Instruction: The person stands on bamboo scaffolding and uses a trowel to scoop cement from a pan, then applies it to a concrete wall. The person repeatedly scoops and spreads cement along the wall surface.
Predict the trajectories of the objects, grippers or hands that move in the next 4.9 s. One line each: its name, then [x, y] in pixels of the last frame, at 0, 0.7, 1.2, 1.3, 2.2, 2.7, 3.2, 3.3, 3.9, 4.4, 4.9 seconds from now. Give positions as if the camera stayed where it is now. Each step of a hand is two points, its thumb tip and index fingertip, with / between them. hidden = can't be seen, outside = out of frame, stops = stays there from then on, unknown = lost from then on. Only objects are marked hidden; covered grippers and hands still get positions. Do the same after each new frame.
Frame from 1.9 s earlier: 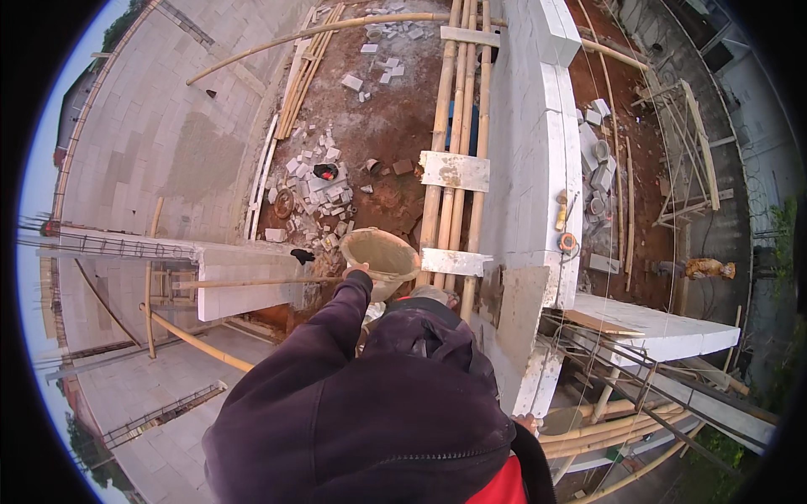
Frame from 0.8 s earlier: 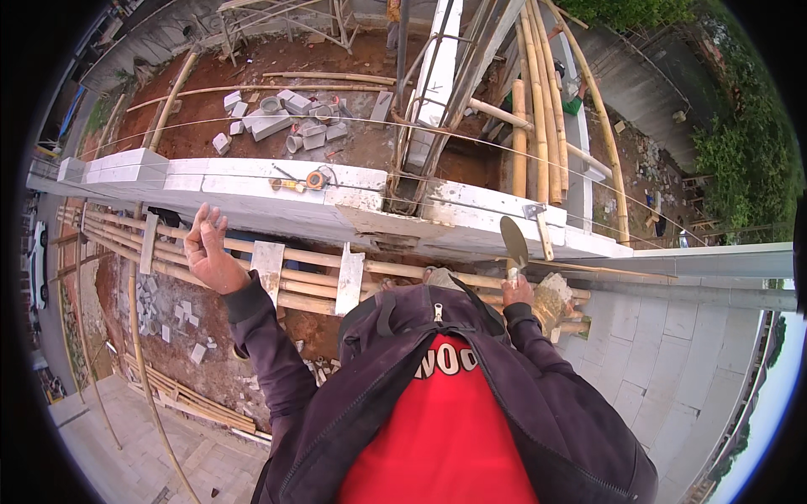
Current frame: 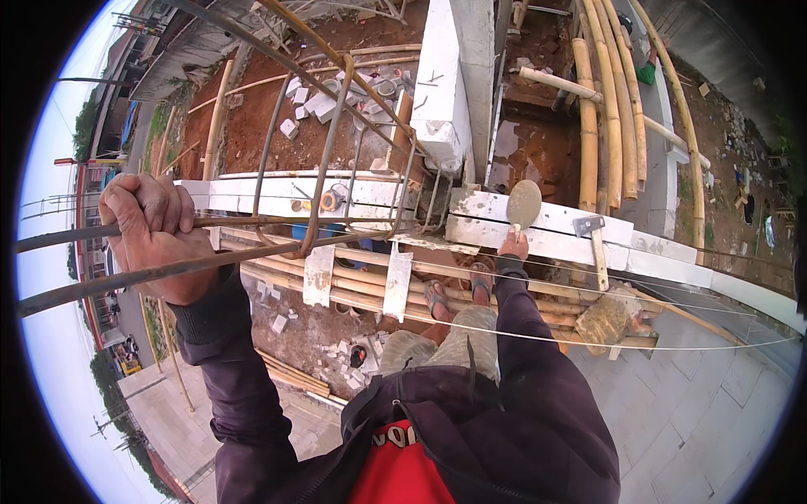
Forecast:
oval-bladed trowel: [523, 209] [503, 215] [512, 240] [513, 261] [607, 244] [514, 118] [482, 118] [489, 111] [470, 104] [483, 75] [503, 94]
left hand: [110, 190]/[137, 179] [133, 189]/[158, 175] [191, 264]/[271, 170] [185, 270]/[292, 204] [265, 271]/[368, 220] [253, 245]/[352, 206] [283, 246]/[289, 242] [330, 238]/[334, 228] [392, 210]/[395, 207] [382, 210]/[378, 211] [384, 210]/[378, 209]
right hand: [507, 229]/[508, 234] [500, 237]/[507, 239] [497, 260]/[505, 265] [508, 286]/[516, 292] [444, 281]/[479, 276] [369, 225]/[417, 208] [370, 219]/[414, 207] [372, 218]/[417, 208] [360, 226]/[402, 210] [373, 208]/[421, 191] [372, 217]/[423, 201]

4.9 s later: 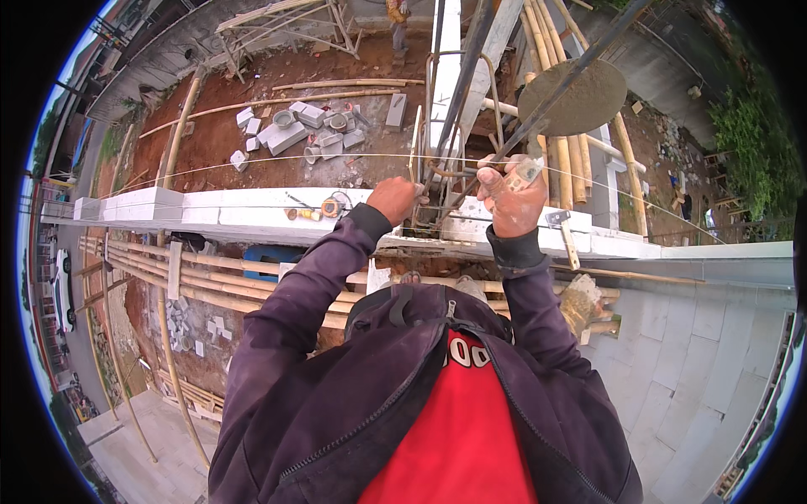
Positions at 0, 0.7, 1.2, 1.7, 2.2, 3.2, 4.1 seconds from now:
oval-bladed trowel: [567, 103] [564, 105] [566, 105] [561, 113] [567, 150] [504, 221] [510, 220]
left hand: [416, 199]/[408, 199] [412, 202]/[410, 190] [426, 197]/[425, 190] [423, 195]/[423, 190] [416, 193]/[414, 187] [376, 207]/[377, 195] [410, 111]/[410, 110]
right hand: [480, 169]/[504, 165] [483, 167]/[507, 164] [482, 170]/[506, 166] [491, 184]/[511, 185] [557, 251]/[553, 261] [497, 250]/[502, 251] [560, 244]/[571, 239]

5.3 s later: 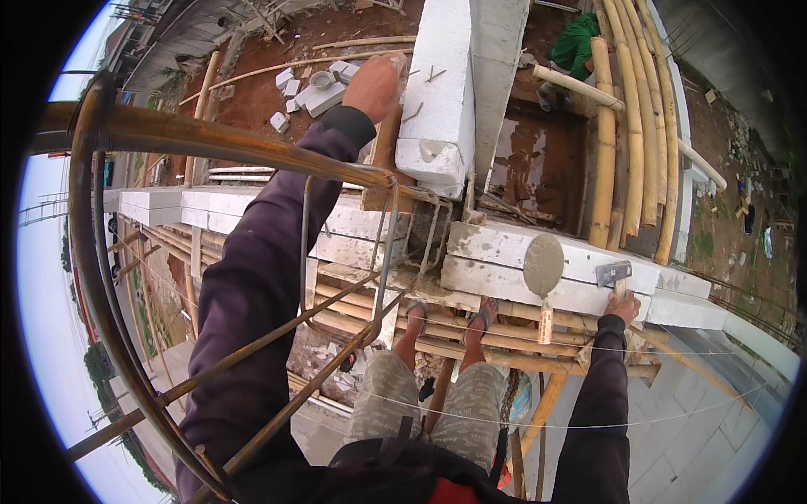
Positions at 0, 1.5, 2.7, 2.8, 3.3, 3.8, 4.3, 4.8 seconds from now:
left hand: [402, 77]/[398, 73] [369, 235]/[376, 241] [366, 245]/[377, 250] [366, 245]/[376, 250] [370, 245]/[378, 253] [374, 242]/[382, 248] [396, 226]/[399, 230] [363, 345]/[363, 340]
right hand: [613, 298]/[628, 293] [417, 279]/[418, 272] [445, 277]/[440, 273] [449, 300]/[454, 291] [383, 305]/[407, 301] [391, 307]/[406, 300] [396, 300]/[400, 293] [394, 302]/[410, 297]

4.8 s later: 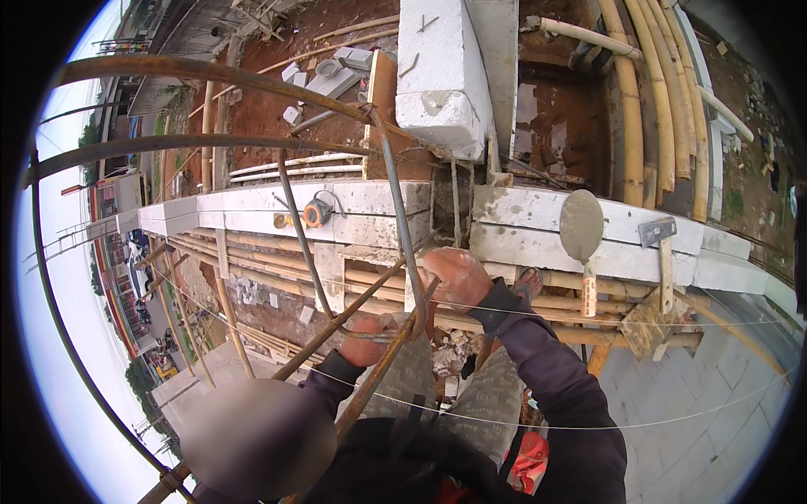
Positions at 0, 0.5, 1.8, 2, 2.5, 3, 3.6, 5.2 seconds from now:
left hand: [390, 330]/[390, 325] [357, 352]/[358, 355] [318, 93]/[319, 84] [398, 64]/[396, 59] [321, 90]/[322, 94] [261, 257]/[254, 251] [385, 361]/[386, 357] [350, 290]/[352, 285]
right hand: [415, 280]/[434, 273] [415, 277]/[430, 270] [409, 272]/[431, 273] [410, 265]/[432, 269] [403, 241]/[423, 244] [393, 237]/[418, 219] [557, 283]/[562, 278] [582, 386]/[581, 386]

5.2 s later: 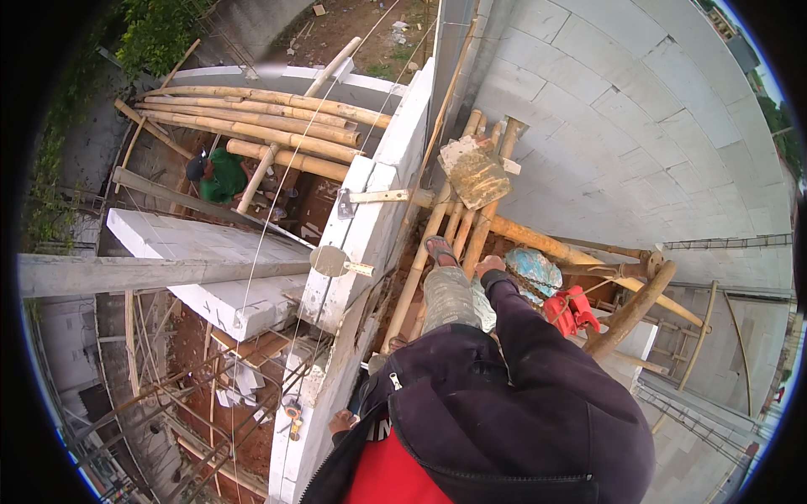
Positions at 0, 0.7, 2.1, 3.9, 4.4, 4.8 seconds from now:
cement-stained plywood board: [474, 173] [474, 173] [384, 334] hidden [219, 392] [263, 369]
left hand: [353, 418]/[349, 415] [363, 317]/[362, 320] [324, 415]/[321, 409] unknown
right hand: [478, 266]/[483, 266] [471, 215]/[476, 222] [425, 315]/[412, 311] [424, 333]/[426, 335] [479, 385]/[482, 385] [488, 433]/[488, 432]

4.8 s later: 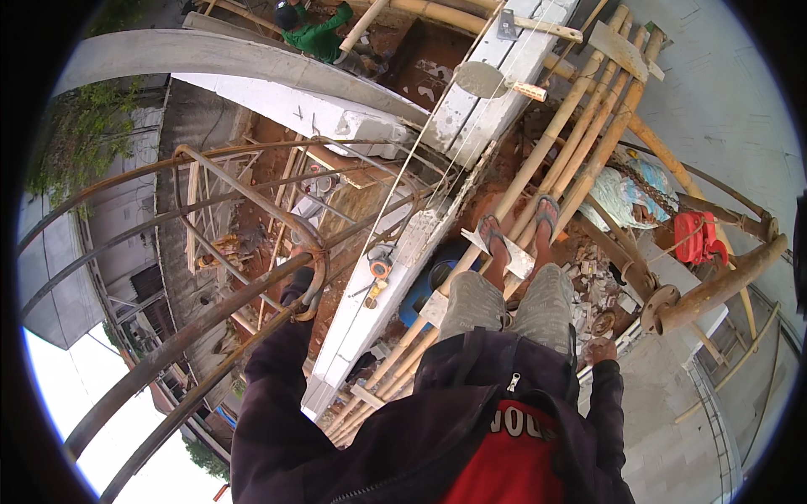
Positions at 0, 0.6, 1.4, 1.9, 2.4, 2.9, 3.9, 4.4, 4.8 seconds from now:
wooden-handled hatchet hammer: [536, 25] hidden hidden hidden hidden hidden [514, 27] [569, 67] [490, 296]
cement-stained plywood board: [353, 208] [349, 209] [364, 214] [356, 212] [358, 217] [358, 212] [373, 226] [386, 203] [380, 195]
left hand: [310, 240]/[308, 231] [318, 249]/[317, 234] [340, 241]/[339, 233] [342, 232]/[337, 231] [341, 230]/[333, 232] [336, 232]/[332, 228] [355, 246]/[355, 244] [356, 244]/[357, 239] [361, 215]/[361, 212]
right hand: [591, 346]/[591, 345] [593, 340]/[595, 335] [591, 329]/[589, 329] [585, 335]/[585, 333] [583, 338]/[583, 334] [584, 319]/[584, 321] [551, 38]/[550, 23] [561, 97]/[569, 90] [511, 277]/[517, 266]

